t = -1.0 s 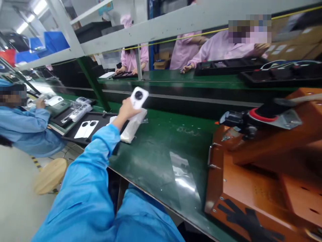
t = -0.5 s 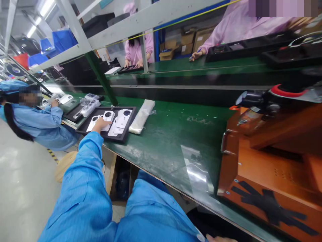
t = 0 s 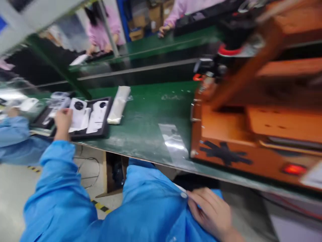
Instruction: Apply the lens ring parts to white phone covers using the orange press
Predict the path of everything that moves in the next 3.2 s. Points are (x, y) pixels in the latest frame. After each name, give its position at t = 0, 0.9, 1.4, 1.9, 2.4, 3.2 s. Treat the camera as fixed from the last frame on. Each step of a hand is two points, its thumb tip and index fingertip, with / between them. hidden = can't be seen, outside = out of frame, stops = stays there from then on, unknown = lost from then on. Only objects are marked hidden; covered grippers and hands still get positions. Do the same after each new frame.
white phone cover: (64, 114) (139, 128) stops
left hand: (82, 110)/(78, 111) (163, 133)/(165, 130) (165, 133)/(168, 130) (172, 142)/(174, 134) (169, 142)/(172, 144) (169, 142)/(175, 124)
right hand: (192, 197)/(187, 196) (185, 179)/(178, 172) (183, 185)/(177, 178) (184, 202)/(182, 181) (172, 145)/(172, 145) (178, 149)/(175, 150)

